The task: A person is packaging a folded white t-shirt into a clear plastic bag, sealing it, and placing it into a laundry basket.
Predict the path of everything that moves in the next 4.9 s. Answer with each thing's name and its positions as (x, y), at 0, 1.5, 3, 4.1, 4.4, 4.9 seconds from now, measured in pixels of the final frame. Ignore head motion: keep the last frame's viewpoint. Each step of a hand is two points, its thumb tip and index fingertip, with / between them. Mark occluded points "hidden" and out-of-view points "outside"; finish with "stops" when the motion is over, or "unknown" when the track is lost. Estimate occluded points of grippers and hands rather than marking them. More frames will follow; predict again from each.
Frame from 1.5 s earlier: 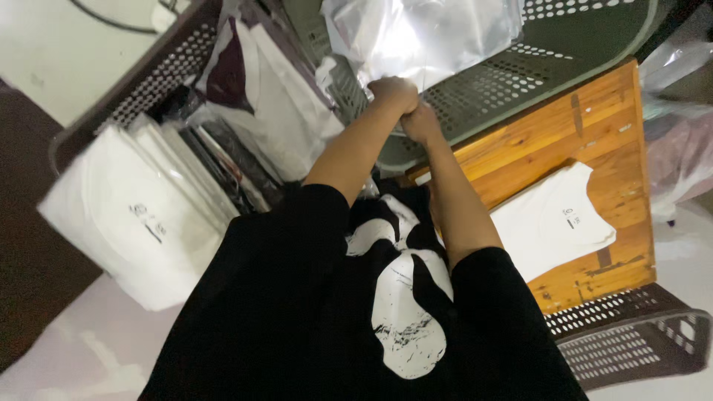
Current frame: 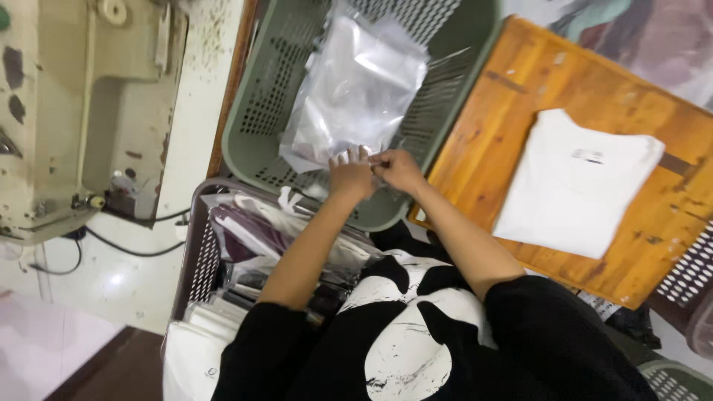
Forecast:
folded white t-shirt: (577, 187) (577, 187) (577, 187) (577, 187) (577, 187) (554, 126)
clear plastic bag: (356, 95) (501, 121) (529, 118) (537, 122) (502, 99) (477, 82)
left hand: (376, 183)/(362, 148) (422, 153)/(422, 137) (458, 175)/(457, 134) (474, 164)/(495, 138) (490, 178)/(522, 151) (477, 136)/(470, 136)
right hand: (375, 169)/(371, 163) (537, 180)/(547, 168) (546, 180)/(570, 160) (565, 165)/(580, 145) (580, 132)/(567, 118) (548, 105)/(558, 103)

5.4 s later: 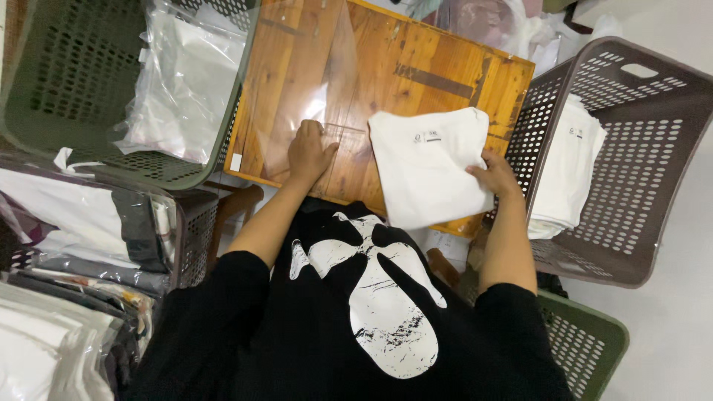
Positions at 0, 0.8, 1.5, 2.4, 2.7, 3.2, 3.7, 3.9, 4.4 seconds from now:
folded white t-shirt: (432, 165) (416, 175) (404, 164) (406, 163) (404, 154) (405, 151) (404, 145) (405, 144) (402, 139)
clear plastic bag: (306, 80) (327, 78) (327, 66) (331, 62) (332, 72) (338, 73) (335, 79) stops
left hand: (337, 146)/(321, 133) (357, 117)/(345, 108) (351, 129)/(351, 102) (329, 149)/(324, 130) (329, 148)/(324, 129) (329, 149)/(324, 130) (331, 155)/(323, 144) (330, 152)/(322, 156) (326, 150)/(322, 152)
right hand: (467, 169)/(472, 157) (406, 154)/(402, 146) (379, 133)/(368, 115) (381, 111)/(387, 111) (383, 168)/(386, 138) (366, 173)/(366, 149) (340, 185)/(336, 170) (341, 178)/(337, 165) (342, 164)/(337, 148)

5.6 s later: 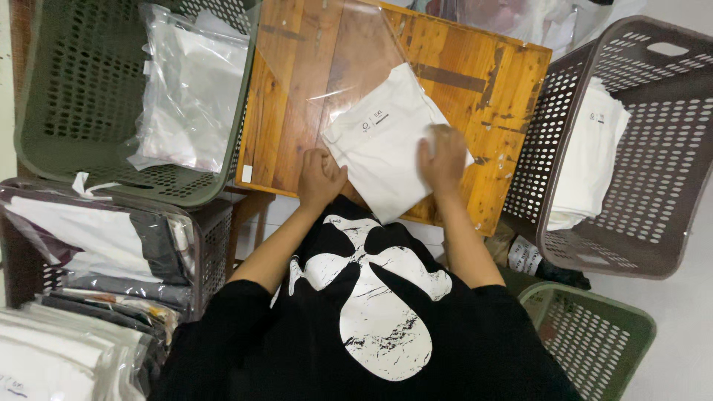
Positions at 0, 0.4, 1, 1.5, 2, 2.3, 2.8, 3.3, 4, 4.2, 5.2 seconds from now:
folded white t-shirt: (396, 143) (388, 143) (378, 137) (385, 135) (378, 144) (379, 141) (381, 135) (378, 138) (371, 139) (369, 137) (368, 133)
clear plastic bag: (334, 78) (332, 92) (332, 92) (332, 92) (332, 92) (332, 92) (332, 92) (332, 92) (333, 98) (325, 90) (319, 110)
left hand: (345, 167)/(326, 156) (367, 180)/(358, 179) (375, 172)/(370, 171) (356, 147)/(360, 122) (352, 191)/(378, 167) (367, 189)/(380, 186) (380, 174)/(380, 172) (374, 177)/(382, 172) (339, 161)/(314, 152) (328, 164)/(325, 156) (362, 180)/(360, 157)
right hand: (422, 140)/(432, 129) (431, 148)/(441, 138) (365, 207)/(384, 160) (398, 182)/(399, 165) (393, 181)/(400, 163) (413, 175)/(408, 164) (392, 188)/(405, 159) (379, 207)/(397, 163) (395, 190)/(395, 180) (395, 186)/(395, 175) (392, 178)/(394, 167)

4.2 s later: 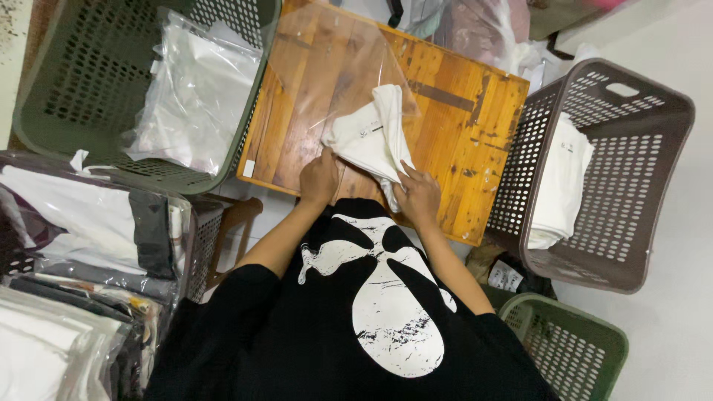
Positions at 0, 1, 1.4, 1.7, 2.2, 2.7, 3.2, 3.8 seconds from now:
clear plastic bag: (343, 82) (342, 92) (342, 92) (346, 99) (341, 103) (341, 104) (340, 99) (341, 91)
left hand: (332, 161)/(330, 154) (365, 175)/(366, 151) (314, 122)/(335, 129) (352, 146)/(360, 151) (317, 145)/(351, 151) (351, 147)/(357, 149) (358, 161)/(352, 149) (366, 180)/(359, 156)
right hand: (395, 185)/(395, 175) (394, 174)/(396, 164) (388, 181)/(390, 171) (387, 176)/(388, 166) (385, 176)/(384, 170) (398, 167)/(402, 150) (378, 173)/(373, 159) (359, 158)/(360, 130)

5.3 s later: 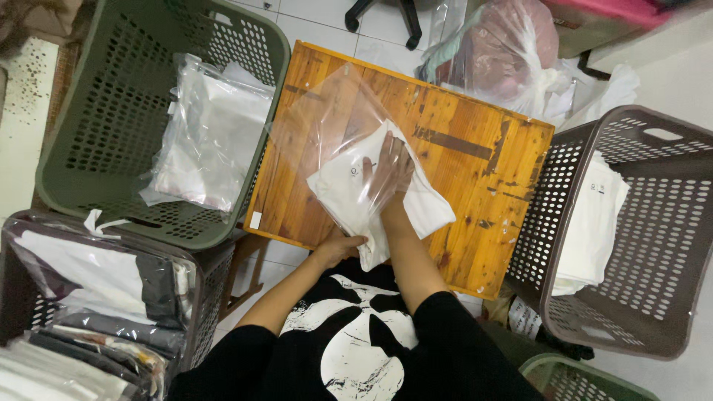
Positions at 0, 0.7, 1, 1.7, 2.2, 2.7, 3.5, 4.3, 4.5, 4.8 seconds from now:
folded white t-shirt: (379, 192) (381, 195) (380, 191) (356, 204) (355, 211) (348, 212) (352, 209) (351, 191) stops
clear plastic bag: (351, 154) (353, 154) (354, 152) (357, 167) (354, 173) (347, 183) (351, 183) (349, 174) (349, 172) (347, 167)
left hand: (367, 241)/(363, 221) (366, 240)/(361, 218) (367, 233)/(363, 216) (322, 247)/(300, 206) (316, 240)/(305, 244) (308, 262)/(295, 234) (318, 261)/(304, 238) (344, 261)/(316, 236) (337, 253)/(328, 236) (333, 244)/(324, 242)
right hand: (364, 160)/(389, 132) (361, 168)/(375, 137) (376, 222)/(377, 198) (401, 229)/(406, 217) (402, 247)/(408, 229) (395, 256)/(401, 233) (390, 270)/(402, 234) (341, 268)/(380, 230) (345, 253)/(380, 226) (333, 259)/(355, 227)

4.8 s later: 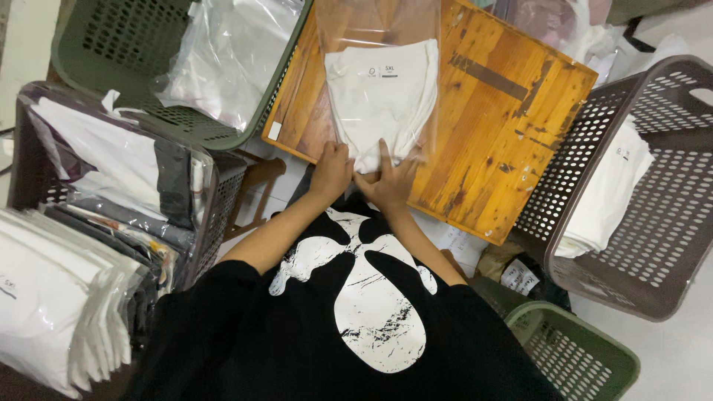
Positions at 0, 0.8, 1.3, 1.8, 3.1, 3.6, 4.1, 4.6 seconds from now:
folded white t-shirt: (381, 99) (370, 77) (364, 77) (331, 87) (330, 81) (366, 80) (363, 84) (364, 94)
clear plastic bag: (380, 76) (370, 65) (362, 71) (331, 84) (333, 89) (365, 92) (364, 95) (363, 102)
left hand: (352, 160)/(344, 157) (351, 161)/(348, 156) (297, 91)/(316, 106) (284, 72)/(328, 80) (302, 65)/(348, 80) (301, 86)/(307, 100) (342, 170)/(335, 155) (333, 175)/(330, 175)
right hand: (352, 171)/(381, 138) (370, 140)/(374, 139) (372, 144)/(373, 138) (349, 149)/(350, 141) (338, 160)/(323, 140) (346, 165)/(334, 139) (340, 159)/(342, 126) (324, 151)/(323, 124)

